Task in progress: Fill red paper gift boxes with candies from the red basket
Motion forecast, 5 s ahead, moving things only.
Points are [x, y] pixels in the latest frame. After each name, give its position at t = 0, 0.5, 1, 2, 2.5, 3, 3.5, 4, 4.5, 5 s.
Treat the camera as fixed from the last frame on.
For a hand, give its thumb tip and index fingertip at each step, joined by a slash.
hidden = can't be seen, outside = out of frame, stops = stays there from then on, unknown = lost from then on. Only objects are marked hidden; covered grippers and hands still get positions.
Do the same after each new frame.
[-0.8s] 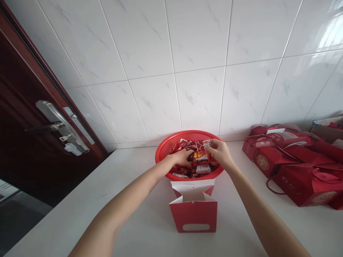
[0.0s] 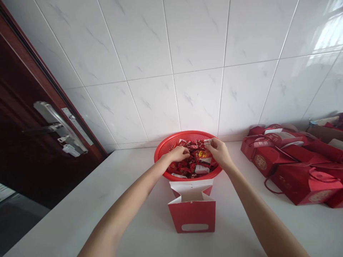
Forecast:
left hand: [188, 155]/[189, 158] [187, 167]/[189, 157] [189, 166]/[183, 165] [189, 169]/[189, 169] [191, 157]/[195, 149] unknown

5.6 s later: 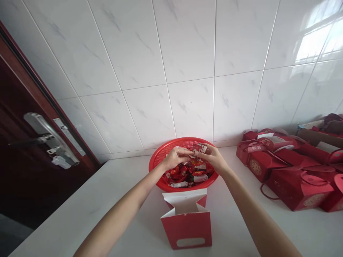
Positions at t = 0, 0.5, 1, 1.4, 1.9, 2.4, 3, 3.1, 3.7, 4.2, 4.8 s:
left hand: [193, 160]/[194, 156] [187, 166]/[192, 165] [189, 180]/[191, 169] [190, 180]/[191, 172] [194, 180]/[192, 172] [192, 181]/[191, 173] stops
right hand: [194, 152]/[194, 148] [199, 147]/[200, 148] stops

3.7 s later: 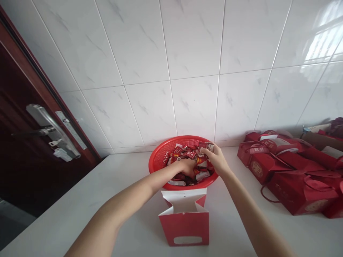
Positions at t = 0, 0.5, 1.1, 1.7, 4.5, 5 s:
left hand: [192, 181]/[194, 175] [191, 178]/[191, 173] [191, 180]/[191, 175] [191, 167]/[188, 164] unknown

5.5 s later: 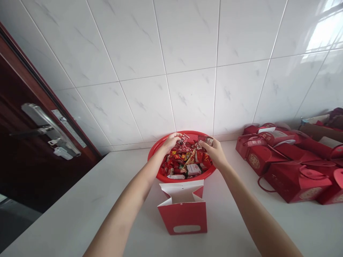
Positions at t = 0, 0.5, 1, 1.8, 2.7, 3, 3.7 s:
bunch of wrapped candies: [205, 142] [207, 139] [212, 138] [212, 138] stops
left hand: [181, 141]/[182, 138] [186, 147]/[190, 145] [202, 166]/[200, 161] [205, 167]/[201, 161] [211, 157]/[210, 155] [180, 165]/[184, 162] [179, 151]/[185, 152]
right hand: [198, 140]/[200, 141] [202, 137]/[204, 140] [210, 134]/[212, 138] [208, 135]/[211, 138] [207, 135]/[211, 139] [207, 135]/[210, 139] [205, 136]/[207, 139]

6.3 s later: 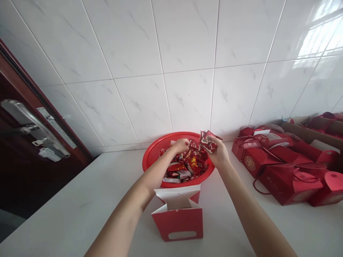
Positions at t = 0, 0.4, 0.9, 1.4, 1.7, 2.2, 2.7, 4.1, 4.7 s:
bunch of wrapped candies: [208, 141] [208, 142] [207, 142] [207, 142] [206, 142] [204, 142] [204, 143] [184, 150] [195, 170]
left hand: [181, 170]/[184, 165] [188, 159]/[187, 160] [199, 166]/[200, 162] [198, 146]/[193, 149] [185, 143]/[184, 143] [161, 167]/[174, 165] [165, 168]/[169, 163] [165, 149]/[165, 143] [167, 201]/[178, 201]

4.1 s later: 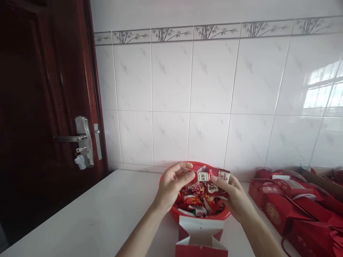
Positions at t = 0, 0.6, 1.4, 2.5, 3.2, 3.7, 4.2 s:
bunch of wrapped candies: [211, 177] [225, 197] [219, 198] [212, 199] [211, 189] [201, 211] hidden
open red paper gift box: [201, 243] [203, 254] [203, 248] stops
left hand: [196, 173]/[193, 168] [193, 229]/[203, 233] [195, 236]/[200, 213] [196, 235]/[201, 210] [196, 233]/[201, 210] [196, 235]/[201, 208] [196, 237]/[202, 210]
right hand: [210, 175]/[208, 178] [222, 202]/[220, 198] [211, 205]/[206, 200] [202, 210]/[204, 205] [212, 190]/[213, 189] [209, 209]/[201, 207] [205, 224]/[201, 238]

